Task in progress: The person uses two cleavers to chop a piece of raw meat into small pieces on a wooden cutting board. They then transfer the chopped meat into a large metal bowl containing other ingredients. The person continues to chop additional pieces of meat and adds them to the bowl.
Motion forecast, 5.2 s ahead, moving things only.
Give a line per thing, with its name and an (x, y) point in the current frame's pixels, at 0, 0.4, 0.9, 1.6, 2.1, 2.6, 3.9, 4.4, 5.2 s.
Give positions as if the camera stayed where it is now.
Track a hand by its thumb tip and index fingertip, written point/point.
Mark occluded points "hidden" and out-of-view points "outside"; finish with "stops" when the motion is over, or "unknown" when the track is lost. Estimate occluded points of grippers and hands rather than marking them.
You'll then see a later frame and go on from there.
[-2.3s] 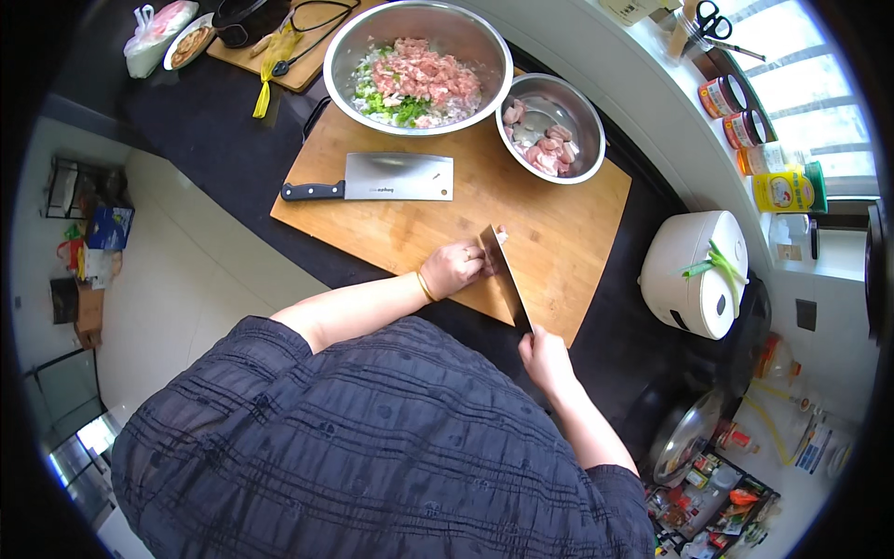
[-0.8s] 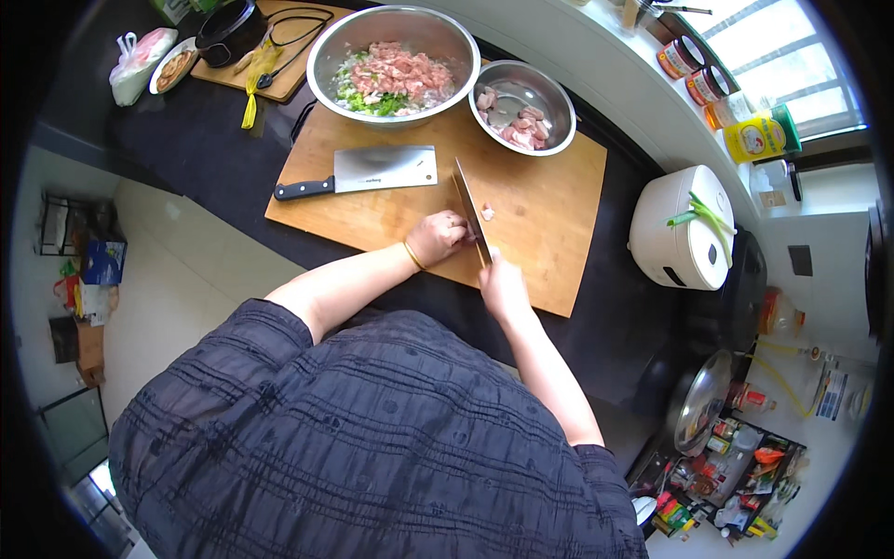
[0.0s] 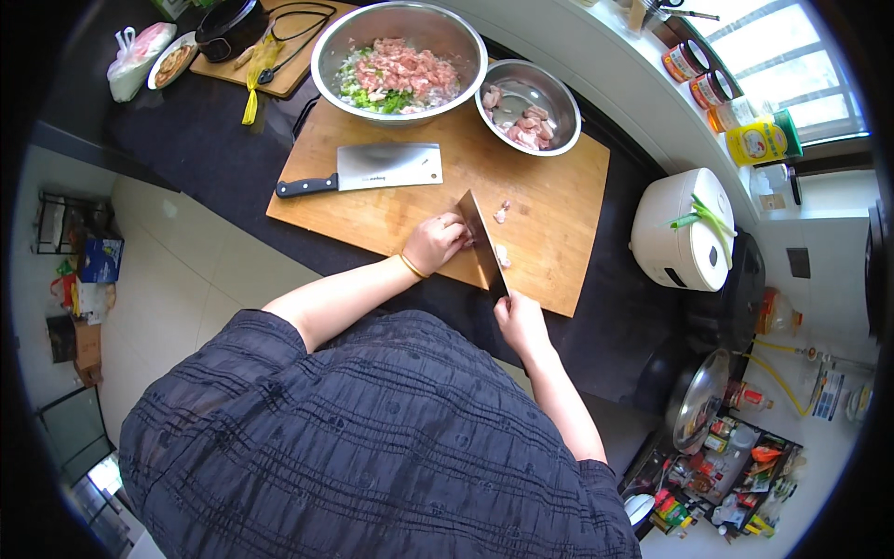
cleaver with wooden handle: (485, 247) (489, 248) (487, 250) (480, 240) (485, 252) (478, 239) (483, 238) (477, 230) (517, 218)
right hand: (504, 299)/(507, 300) (511, 302)/(515, 305) (509, 305)/(513, 308) (500, 291)/(503, 294) (500, 296)/(502, 293) (492, 288)/(497, 289) (493, 291)/(495, 292) (483, 277)/(488, 281) (516, 271)/(516, 273)

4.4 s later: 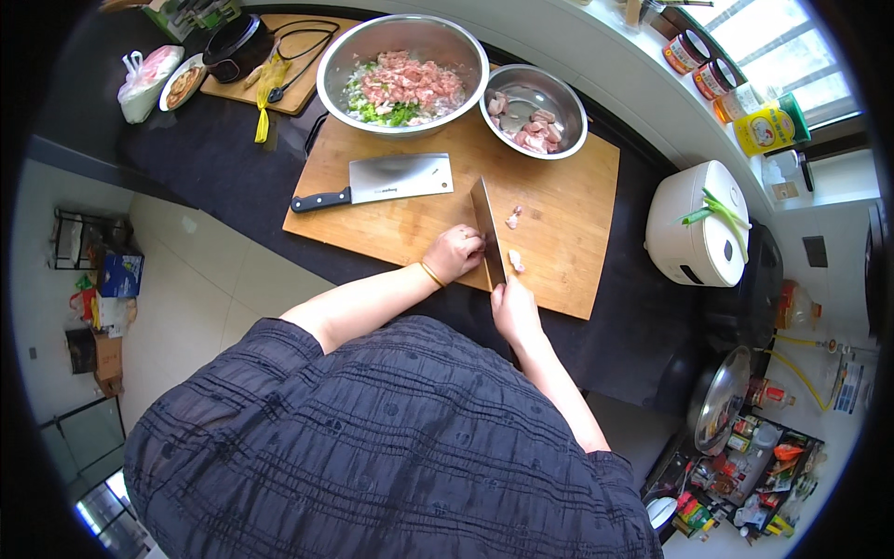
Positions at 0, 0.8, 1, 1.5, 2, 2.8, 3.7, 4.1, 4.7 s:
cleaver with wooden handle: (490, 236) (529, 222) (510, 244) (495, 249) (494, 248) (507, 223) (480, 209) (495, 221) (477, 232)
piece of raw meat: (482, 249) (487, 248) (489, 248) (479, 245) (480, 245) (480, 239) (473, 238) stops
left hand: (480, 254)/(479, 247) (474, 252)/(473, 243) (480, 249)/(479, 242) (475, 241)/(469, 237) (479, 246)/(475, 242) (472, 247)/(471, 243) (474, 241)/(471, 235) (463, 241)/(461, 235) (469, 238)/(461, 234)
right hand: (497, 282)/(503, 287) (530, 275)/(531, 277) (522, 297)/(524, 300) (512, 301)/(516, 305) (512, 300)/(516, 304) (513, 269)/(516, 269) (492, 255)/(497, 257) (508, 271)/(510, 270) (489, 276)/(496, 280)

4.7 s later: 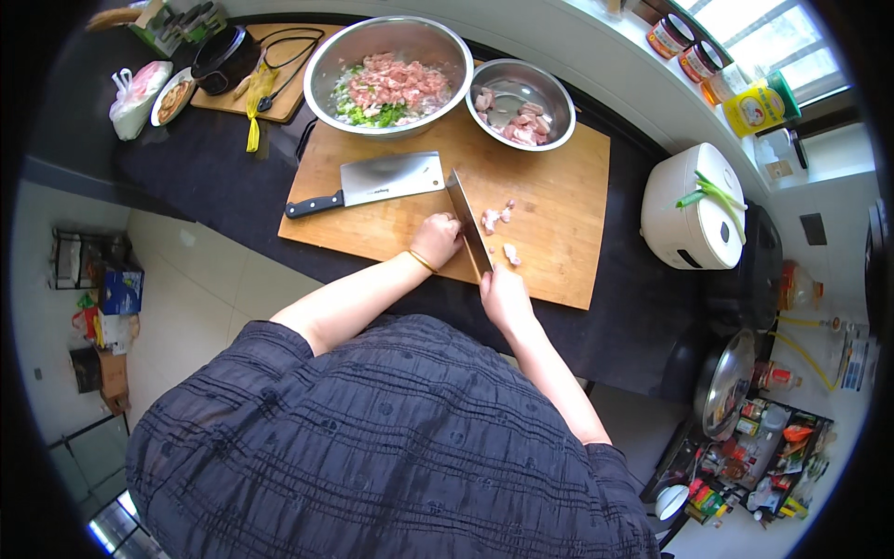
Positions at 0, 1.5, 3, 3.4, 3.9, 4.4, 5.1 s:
cleaver with wooden handle: (471, 228) (504, 255) (489, 242) (519, 211) (553, 251) (536, 235) (560, 247)
piece of raw meat: (461, 236) (488, 242) (474, 240) (473, 247) (510, 237) stops
left hand: (463, 234)/(455, 231) (485, 244)/(480, 240) (474, 240)/(468, 240) (471, 247)/(469, 236) (501, 242)/(507, 221) (503, 145)/(497, 140) (516, 121)/(508, 113)
right hand: (485, 272)/(492, 275) (515, 304)/(518, 308) (506, 290)/(512, 295) (521, 258)/(518, 261) (550, 297)/(550, 310) (537, 289)/(537, 297) (559, 295)/(560, 299)

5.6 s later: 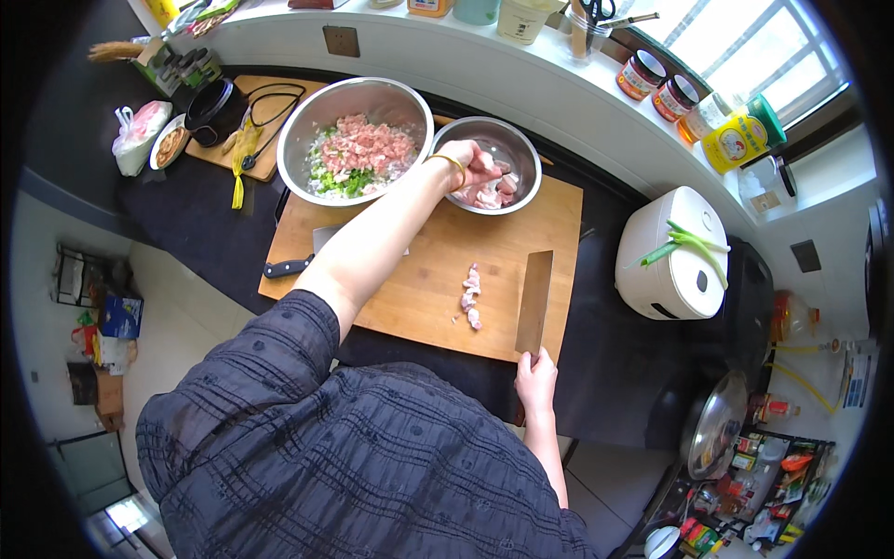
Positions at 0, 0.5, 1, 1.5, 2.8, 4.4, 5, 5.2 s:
cleaver with wooden handle: (534, 305) (535, 306) (529, 306) (497, 306) (451, 299) (454, 311) (442, 284) (455, 317)
left hand: (483, 154)/(490, 154) (490, 163)/(486, 159) (502, 175)/(499, 166) (453, 281)/(441, 278) (438, 311)/(445, 305) (432, 314)/(433, 312) stops
right hand: (528, 352)/(528, 354) (525, 353)/(526, 358) (522, 355)/(524, 359) (497, 363)/(496, 366) (475, 344)/(481, 345) (476, 362)/(484, 365) (462, 336)/(468, 335) (471, 360)/(479, 359)

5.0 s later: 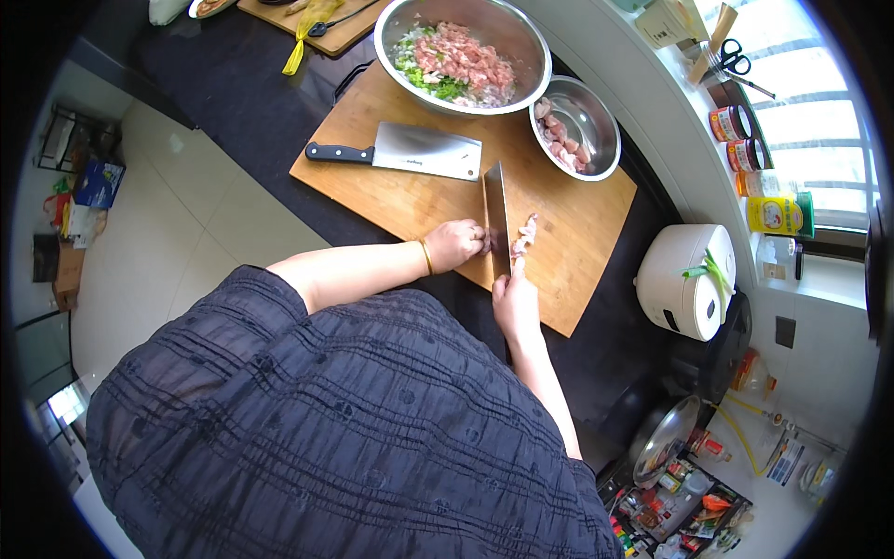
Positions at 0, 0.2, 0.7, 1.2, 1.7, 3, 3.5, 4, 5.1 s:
cleaver with wooden handle: (497, 224) (500, 261) (497, 230) (497, 197) (500, 217) (499, 265) (496, 257) (497, 220) (498, 253)
right hand: (504, 282)/(507, 282) (505, 309)/(510, 310) (501, 285)/(506, 283) (500, 251)/(504, 254) (502, 274)/(506, 278) (504, 312)/(509, 312) (501, 306)/(506, 306) (497, 280)/(504, 279) (504, 308)/(508, 314)

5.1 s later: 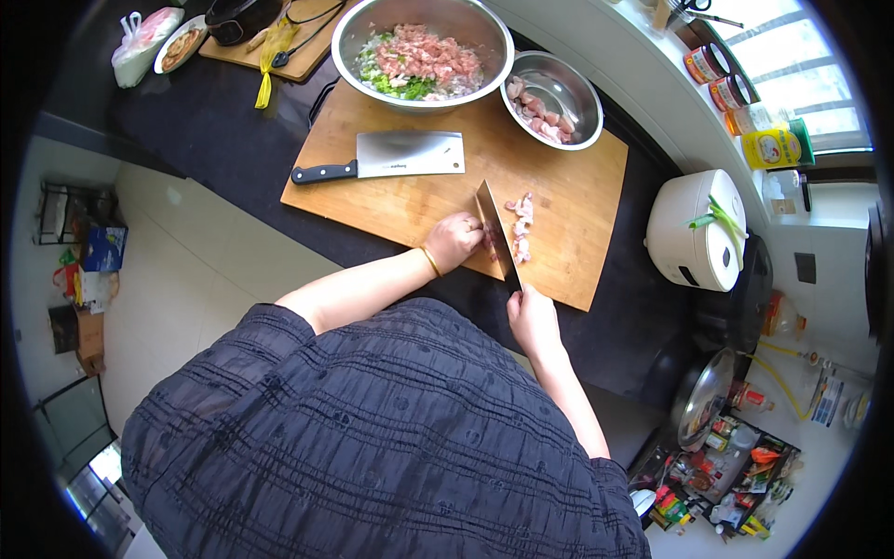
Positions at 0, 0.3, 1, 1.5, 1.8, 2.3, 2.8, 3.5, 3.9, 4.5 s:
cleaver with wooden handle: (499, 239) (491, 223) (494, 232) (498, 244) (491, 210) (533, 220) (499, 237) (507, 239) (505, 220) (510, 237)
right hand: (514, 293)/(520, 298) (507, 275)/(512, 280) (512, 282)/(517, 285) (514, 294)/(519, 298) (504, 264)/(509, 267) (523, 275)/(523, 282) (508, 288)/(512, 294) (513, 288)/(518, 294) (504, 279)/(502, 276) (524, 291)/(530, 297)

